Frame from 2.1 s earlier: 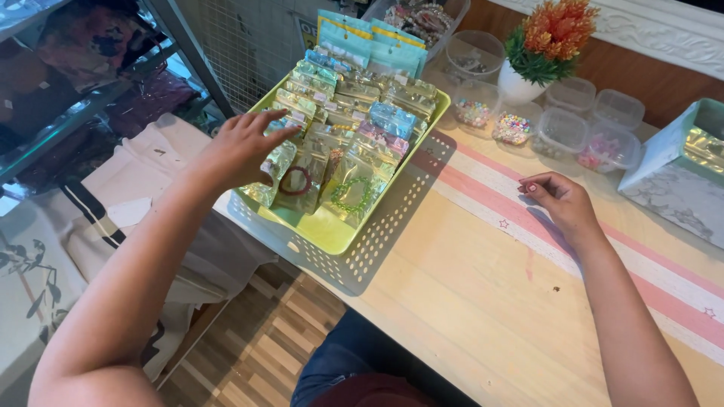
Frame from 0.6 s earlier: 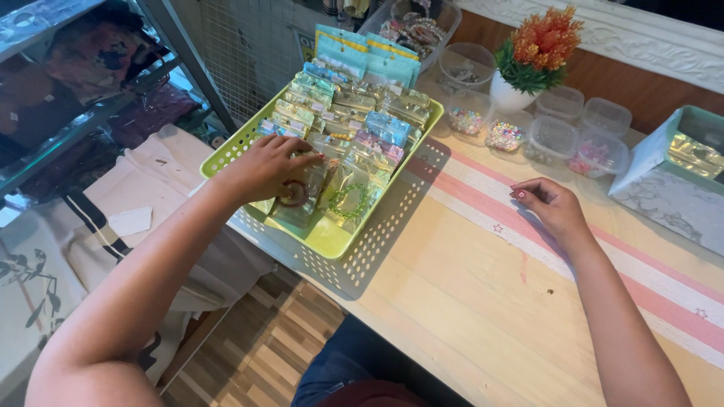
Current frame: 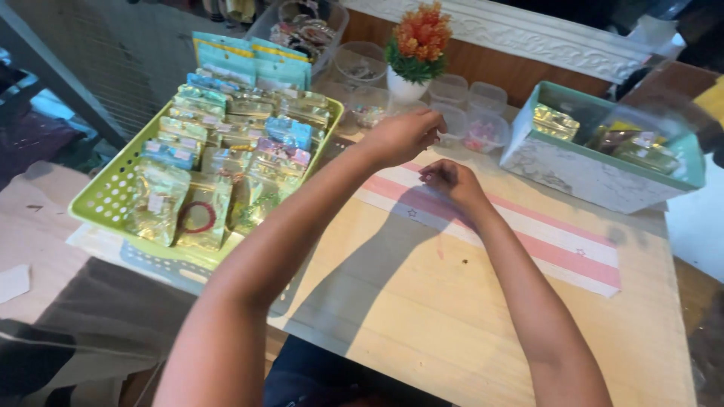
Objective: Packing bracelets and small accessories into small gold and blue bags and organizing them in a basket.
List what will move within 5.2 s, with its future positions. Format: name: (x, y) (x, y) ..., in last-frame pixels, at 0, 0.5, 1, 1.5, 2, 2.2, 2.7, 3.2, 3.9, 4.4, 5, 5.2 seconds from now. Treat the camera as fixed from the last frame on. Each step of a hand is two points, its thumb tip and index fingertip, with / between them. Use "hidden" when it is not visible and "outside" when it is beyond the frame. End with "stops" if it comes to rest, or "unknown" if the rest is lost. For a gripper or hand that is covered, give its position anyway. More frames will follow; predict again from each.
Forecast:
gold zip pouch with clear front: hidden (562, 118) (561, 123) (563, 121) (580, 94) (479, 142) (442, 163) (448, 167) (448, 157) (445, 155) (439, 185) (438, 186)
left hand: (435, 142)/(439, 134) (420, 145)/(427, 146) (436, 157)/(439, 155) (438, 160)/(440, 157) (433, 153)/(436, 152) (440, 156)/(436, 141) (444, 165)/(439, 152) (451, 170)/(436, 133) (458, 172)/(444, 128) (464, 173)/(441, 129) (423, 138)/(473, 172) (420, 142)/(467, 175)
right hand: (427, 176)/(424, 175) (437, 169)/(432, 168) (573, 123)/(581, 109) (573, 126)/(588, 108) (642, 93)/(659, 86) (508, 132)/(516, 116) (461, 155)/(457, 132) (458, 153)/(465, 148) (454, 168)/(455, 144) (453, 166)/(461, 155) (468, 176)/(471, 167) (461, 178)/(464, 170)

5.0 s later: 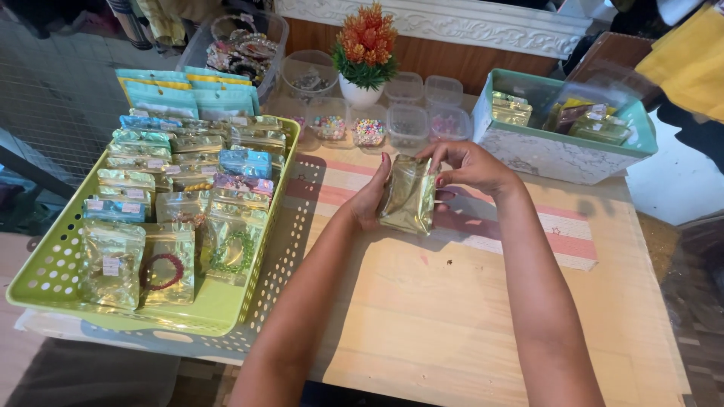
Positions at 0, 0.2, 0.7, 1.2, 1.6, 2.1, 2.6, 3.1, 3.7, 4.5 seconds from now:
gold zip pouch with clear front: (408, 194) (407, 195) (400, 182) (404, 173) (407, 166) (390, 214) (403, 188) (407, 198) (405, 198) (421, 182)
black beaded bracelet: hidden hidden hidden hidden hidden hidden (338, 79) (415, 153) (402, 203) (416, 192)
left hand: (383, 148)/(439, 174) (381, 151)/(434, 177) (373, 150)/(414, 161) (398, 167)/(420, 174) (404, 175)/(424, 178) (395, 163)/(418, 170) (378, 156)/(426, 172) (375, 163)/(432, 180) (372, 158)/(431, 181) (415, 187)/(420, 187)
right hand: (436, 179)/(437, 169) (429, 183)/(430, 174) (358, 132)/(351, 121) (280, 95)/(246, 85) (269, 91)/(252, 87) (261, 58)/(253, 47) (352, 47)/(351, 50) (424, 130)/(419, 130) (410, 176)/(411, 165) (437, 174)/(441, 166)

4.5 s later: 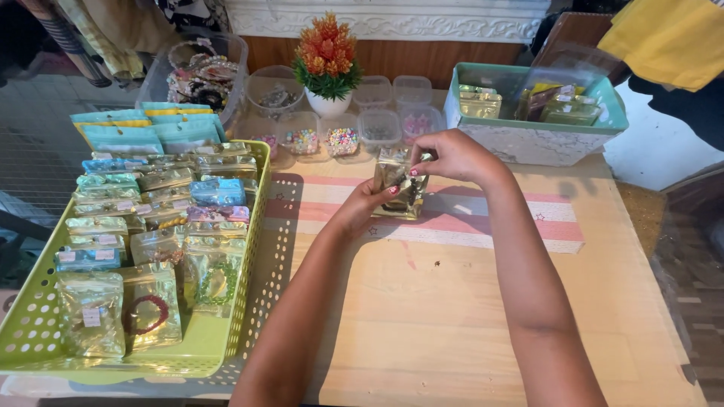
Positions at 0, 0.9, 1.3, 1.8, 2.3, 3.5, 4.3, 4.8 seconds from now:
gold zip pouch with clear front: (400, 183) (395, 189) (390, 191) (385, 190) (386, 161) (151, 323) (155, 314) (155, 314)
black beaded bracelet: (397, 193) (395, 195) (389, 199) (385, 195) (387, 169) (154, 335) (160, 325) (160, 325)
left hand: (396, 189)/(401, 187) (382, 170)/(381, 172) (378, 170)/(377, 170) (374, 165)/(377, 162) (333, 159)/(363, 157) (370, 157)/(385, 156) (361, 162)/(375, 163) (362, 163)/(376, 162)
right hand: (415, 174)/(418, 165) (401, 171)/(401, 161) (395, 170)/(395, 163) (400, 170)/(401, 166) (406, 148)/(409, 143) (178, 302)/(171, 280) (496, 105)/(500, 94) (494, 107)/(500, 93)

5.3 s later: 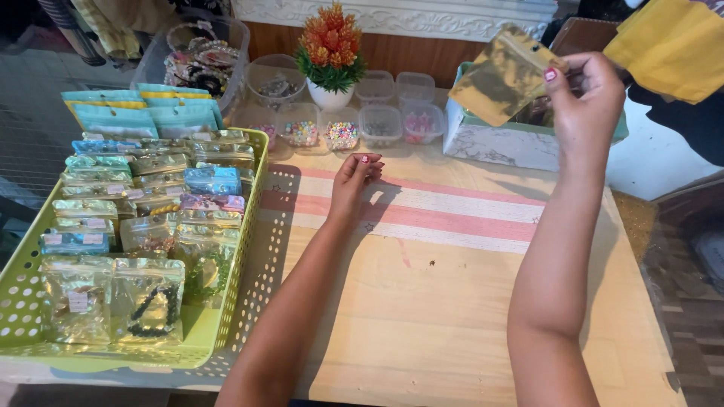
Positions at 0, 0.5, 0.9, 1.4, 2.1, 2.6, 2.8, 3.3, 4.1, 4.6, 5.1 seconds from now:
gold zip pouch with clear front: (506, 77) (387, 185) (394, 192) (394, 204) (381, 206) (378, 204) (377, 202) (374, 201) (379, 192) (382, 176) (381, 176)
left hand: (365, 157)/(377, 157) (385, 168)/(370, 147) (392, 174)/(382, 146) (356, 155)/(417, 169) (364, 169)/(412, 172) (373, 168)/(407, 179) (369, 168)/(407, 177) (363, 163)/(403, 170) (362, 156)/(396, 161) (369, 160)/(393, 161) (374, 165)/(392, 162)
right hand: (551, 69)/(560, 64) (409, 166)/(408, 156) (401, 172)/(397, 158) (401, 176)/(399, 166) (393, 186)/(391, 180) (402, 190)/(397, 190) (407, 187)/(389, 182) (393, 187)/(385, 174) (268, 104)/(264, 93) (229, 110)/(217, 105) (220, 85)/(210, 80)

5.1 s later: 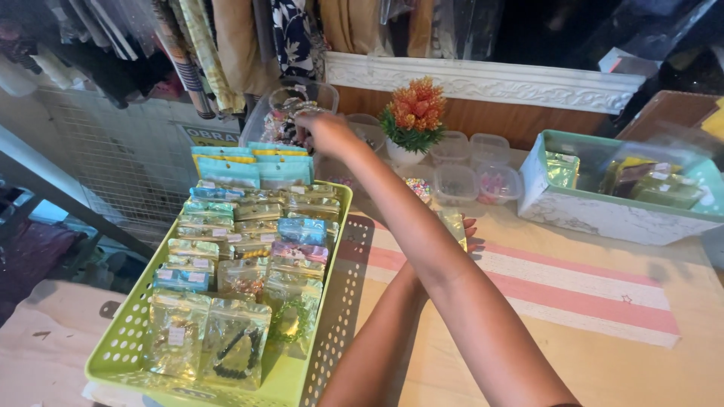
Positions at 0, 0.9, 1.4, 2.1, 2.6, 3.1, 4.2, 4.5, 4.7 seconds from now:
gold zip pouch with clear front: (452, 230) (441, 252) (434, 236) (442, 244) (455, 256) (472, 272) (490, 263) (491, 256) (488, 255)
dark beaded bracelet: hidden (348, 105) (501, 201) (486, 236) (492, 205) (512, 225) (486, 271) (485, 262) (481, 261)
left hand: (444, 218)/(461, 216) (428, 212)/(464, 218) (406, 206)/(445, 202) (419, 209)/(462, 213) (440, 218)/(481, 230) (459, 242)/(504, 251) (457, 227)/(501, 249) (485, 264)/(487, 242) (484, 262)/(484, 241)
right hand: (309, 137)/(302, 133) (352, 80)/(350, 82) (508, 176)/(501, 181) (482, 231)/(472, 214) (503, 202)/(503, 198) (526, 211)/(525, 202) (507, 247)/(504, 237) (511, 235)/(509, 225) (508, 236)/(507, 226)

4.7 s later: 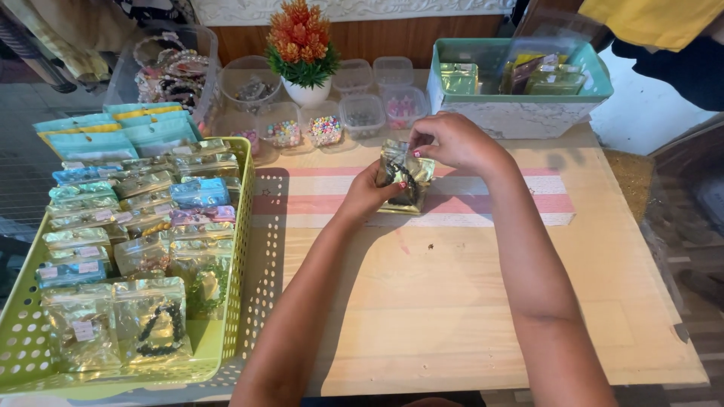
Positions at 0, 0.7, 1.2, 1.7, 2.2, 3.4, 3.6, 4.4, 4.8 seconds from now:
gold zip pouch with clear front: (405, 177) (403, 183) (403, 182) (400, 181) (390, 178) (385, 184) (383, 169) (188, 254) (183, 237)
dark beaded bracelet: (400, 185) (401, 192) (401, 191) (397, 190) (391, 185) (384, 191) (384, 175) (192, 262) (191, 243)
left hand: (404, 185)/(403, 165) (402, 180)/(401, 167) (401, 182)/(402, 167) (394, 171)/(398, 162) (382, 161)/(386, 155) (367, 151)/(374, 149) (333, 145)/(357, 140) (363, 148)/(368, 137) (365, 149)/(369, 138)
right hand: (418, 154)/(415, 144) (412, 177)/(400, 161) (411, 174)/(396, 154) (404, 177)/(399, 169) (401, 171)/(399, 160) (394, 162)/(398, 156) (396, 149)/(398, 140) (190, 235)/(193, 216) (188, 218)/(189, 201)

